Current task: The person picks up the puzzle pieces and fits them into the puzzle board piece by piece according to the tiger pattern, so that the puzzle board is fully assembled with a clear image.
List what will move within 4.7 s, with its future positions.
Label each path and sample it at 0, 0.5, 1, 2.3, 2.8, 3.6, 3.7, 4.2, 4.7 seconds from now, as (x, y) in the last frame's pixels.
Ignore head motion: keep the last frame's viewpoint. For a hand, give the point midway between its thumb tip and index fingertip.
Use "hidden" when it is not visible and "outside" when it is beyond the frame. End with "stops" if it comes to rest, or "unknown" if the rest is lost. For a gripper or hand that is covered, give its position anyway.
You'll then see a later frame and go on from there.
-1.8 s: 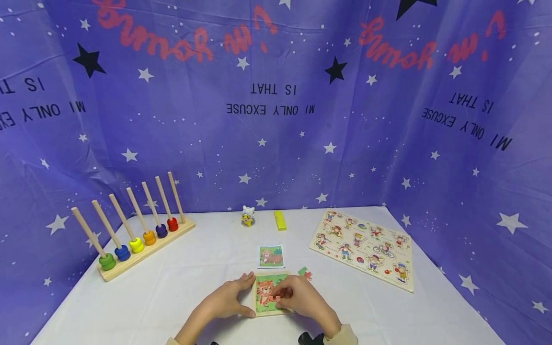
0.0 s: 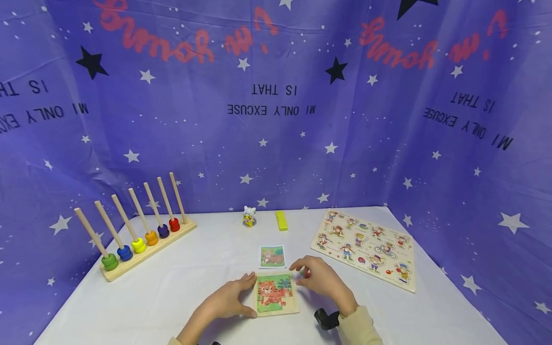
green and red jigsaw piece: (304, 273) (305, 273) (310, 273) (310, 275) (302, 283) (293, 296) (292, 296) (288, 298) hidden
right hand: (293, 278) (305, 274) (306, 277) (304, 276) (298, 281) (289, 291) (289, 292) (284, 299) unknown

